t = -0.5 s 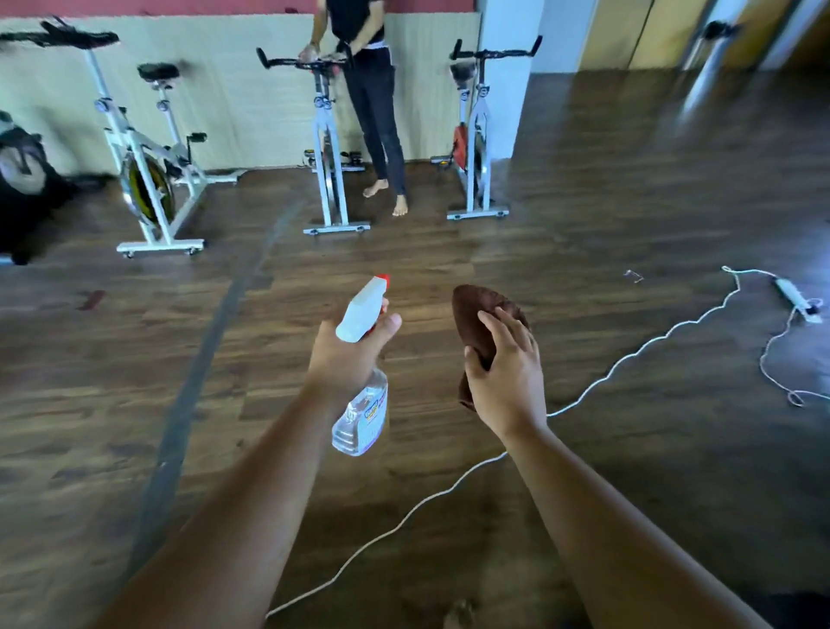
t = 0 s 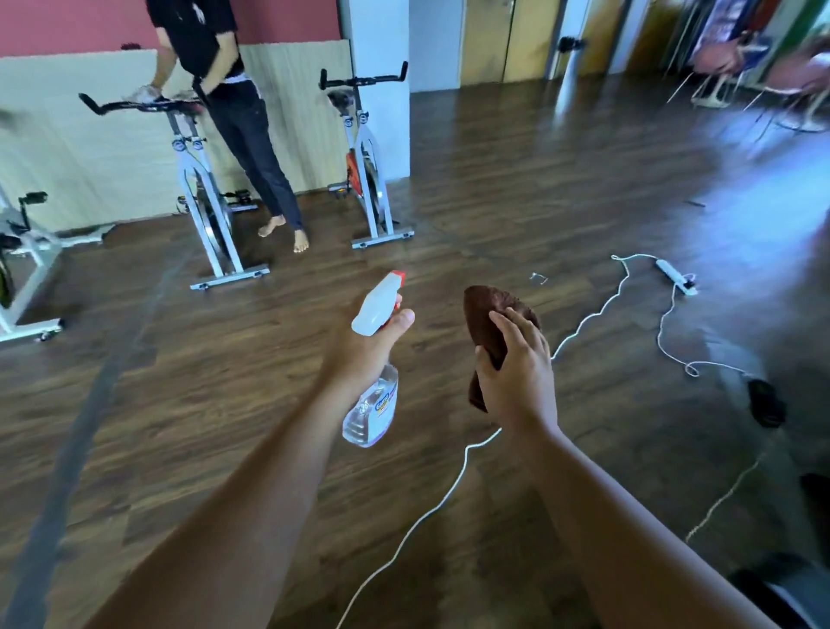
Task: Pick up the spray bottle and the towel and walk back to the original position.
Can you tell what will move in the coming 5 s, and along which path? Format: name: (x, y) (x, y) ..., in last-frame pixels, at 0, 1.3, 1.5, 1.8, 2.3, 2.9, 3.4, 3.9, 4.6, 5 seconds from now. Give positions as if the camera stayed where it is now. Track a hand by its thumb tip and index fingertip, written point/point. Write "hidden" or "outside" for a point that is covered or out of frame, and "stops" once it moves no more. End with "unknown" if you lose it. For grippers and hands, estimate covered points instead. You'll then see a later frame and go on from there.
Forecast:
clear spray bottle with white and red nozzle: (372, 380) (628, 202) (677, 199) (743, 191) (795, 176) outside outside outside outside outside
brown towel: (493, 335) (739, 218) (792, 214) outside outside outside outside outside outside outside
left hand: (412, 309)/(406, 302) (681, 169)/(677, 171) (731, 170)/(723, 175) (799, 160)/(789, 166) outside outside outside outside outside outside
right hand: (482, 349)/(494, 314) (720, 223)/(750, 207) (771, 220)/(802, 205) outside outside outside outside outside outside outside

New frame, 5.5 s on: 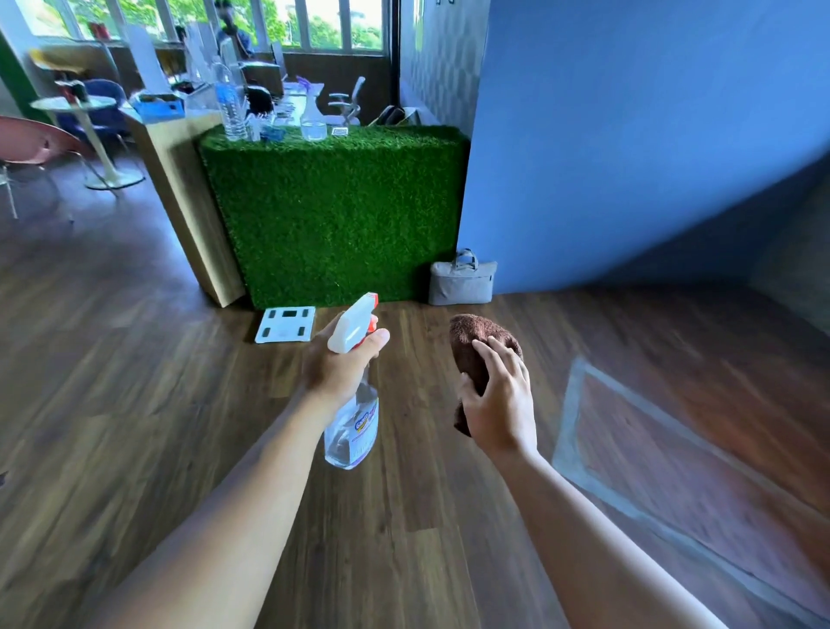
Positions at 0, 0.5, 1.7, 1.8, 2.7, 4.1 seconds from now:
clear spray bottle with white and red nozzle: (353, 398) (354, 276) (368, 161) (368, 152) (405, 112) (435, 106)
brown towel: (477, 359) (441, 268) (418, 159) (416, 151) (442, 117) (449, 131)
left hand: (385, 332)/(378, 324) (380, 232)/(378, 229) (384, 138)/(383, 135) (384, 130)/(383, 130) (418, 93)/(417, 92) (449, 93)/(447, 90)
right hand: (466, 377)/(476, 343) (432, 279)/(442, 258) (412, 164)/(418, 152) (411, 157)/(417, 146) (437, 122)/(443, 113) (439, 133)/(451, 129)

